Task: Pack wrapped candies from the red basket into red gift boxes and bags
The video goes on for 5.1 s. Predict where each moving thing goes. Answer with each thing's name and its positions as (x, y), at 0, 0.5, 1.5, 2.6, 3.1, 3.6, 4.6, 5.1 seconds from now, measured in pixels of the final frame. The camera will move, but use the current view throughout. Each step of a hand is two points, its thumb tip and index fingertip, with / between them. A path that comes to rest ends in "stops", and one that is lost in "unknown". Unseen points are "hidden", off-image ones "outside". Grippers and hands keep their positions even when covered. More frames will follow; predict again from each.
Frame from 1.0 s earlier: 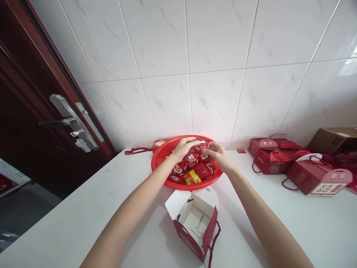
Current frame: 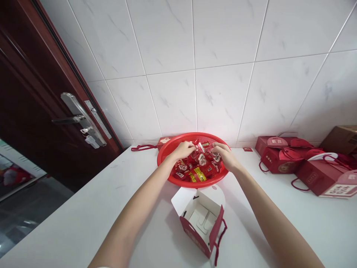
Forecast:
red gift box with cord handles: (201, 223) (201, 223) (201, 223) (201, 223) (203, 229) (200, 231) (200, 237) (199, 240)
handful of red wrapped candies: (210, 147) (208, 144) (215, 147) (210, 143) (208, 193) (199, 230) (199, 230) hidden
small red wrapped candy: hidden hidden (184, 155) (201, 206) (198, 227) hidden hidden hidden
left hand: (198, 150)/(193, 154) (203, 146)/(204, 142) (189, 153)/(187, 153) (196, 188)/(202, 181) (186, 232)/(184, 206) (182, 233)/(178, 213) (192, 258)/(188, 232) (191, 239)/(185, 236)
right hand: (211, 149)/(212, 153) (208, 147)/(211, 149) (213, 144)/(216, 147) (213, 145)/(214, 147) (205, 201)/(203, 202) (201, 207)/(193, 202) (212, 232)/(213, 208) (214, 215)/(211, 211)

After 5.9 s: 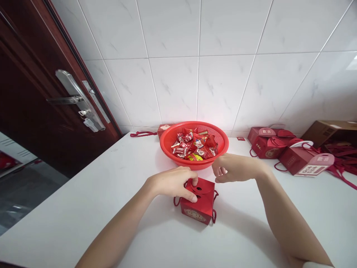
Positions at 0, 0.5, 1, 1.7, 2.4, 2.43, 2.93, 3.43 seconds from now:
red gift box with cord handles: (198, 201) (198, 200) (198, 199) (201, 196) (222, 194) (220, 195) (261, 172) (282, 157)
left hand: (195, 201)/(193, 189) (197, 201)/(193, 188) (197, 201)/(193, 187) (201, 198)/(195, 183) (229, 206)/(233, 159) (229, 209)/(233, 159) (210, 167)/(212, 147) (211, 175)/(216, 158)
right hand: (218, 183)/(219, 182) (219, 194)/(219, 199) (221, 188)/(221, 193) (224, 179)/(225, 179) (215, 182)/(217, 168) (215, 181)/(217, 168) (271, 144)/(276, 144) (286, 143)/(291, 139)

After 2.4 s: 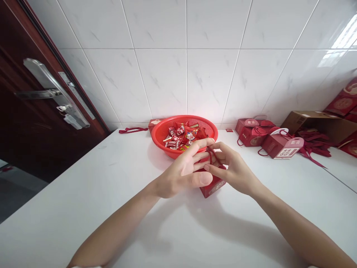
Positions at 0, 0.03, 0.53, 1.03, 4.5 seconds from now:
red gift box with cord handles: (211, 177) (211, 179) (246, 158) (264, 145) (266, 148)
left hand: (215, 176)/(219, 142) (215, 178)/(219, 142) (199, 151)/(201, 135) (201, 159)/(205, 145) unknown
right hand: (205, 165)/(206, 153) (205, 164)/(206, 154) (252, 130)/(256, 131) (266, 131)/(270, 127) unknown

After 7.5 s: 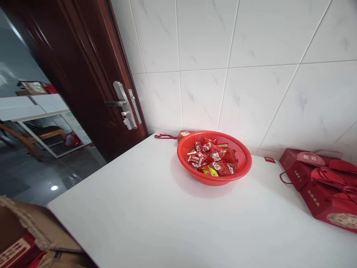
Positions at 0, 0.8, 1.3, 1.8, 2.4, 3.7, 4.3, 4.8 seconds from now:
red gift box with white label: hidden (150, 162) (184, 197) (205, 220) (204, 221) (206, 221) (204, 215) (201, 213)
red gift box with gold emblem: hidden (157, 138) (162, 155) stops

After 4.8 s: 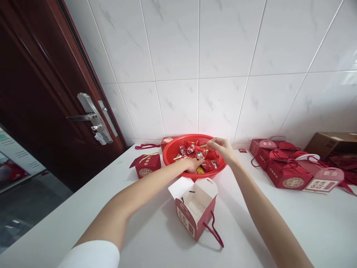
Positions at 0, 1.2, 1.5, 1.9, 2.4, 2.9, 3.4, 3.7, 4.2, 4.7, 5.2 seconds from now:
handful of red wrapped candies: (205, 145) (203, 148) (203, 146) (206, 146) (206, 145) (207, 145) (210, 145) (209, 145) (212, 145) (214, 143) (214, 143)
left hand: (198, 175)/(205, 163) (204, 170)/(206, 164) (200, 164)/(205, 156) (205, 167)/(212, 162) (205, 172)/(212, 168) (197, 152)/(203, 149) (204, 141)/(205, 137) (198, 144)/(201, 138) (200, 153)/(203, 154) (207, 158)/(204, 163) (197, 161)/(205, 159)
right hand: (206, 141)/(208, 146) (206, 148)/(206, 148) (206, 148)/(206, 147) (210, 145)/(209, 144) (210, 145)/(209, 145) (209, 146)/(208, 146) (203, 149)/(206, 146) (207, 145)/(210, 146) (210, 139)/(212, 142) (213, 145)/(216, 139) (213, 143)/(217, 141)

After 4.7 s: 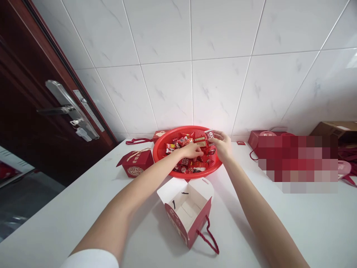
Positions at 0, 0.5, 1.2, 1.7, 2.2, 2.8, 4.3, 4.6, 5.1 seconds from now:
left hand: (202, 153)/(200, 159) (192, 156)/(201, 153) (202, 136)/(196, 144) (207, 142)/(203, 143) (203, 133)/(200, 140) (193, 155)/(191, 156) (179, 167)/(185, 164) (174, 161)/(183, 156) (180, 154)/(182, 152)

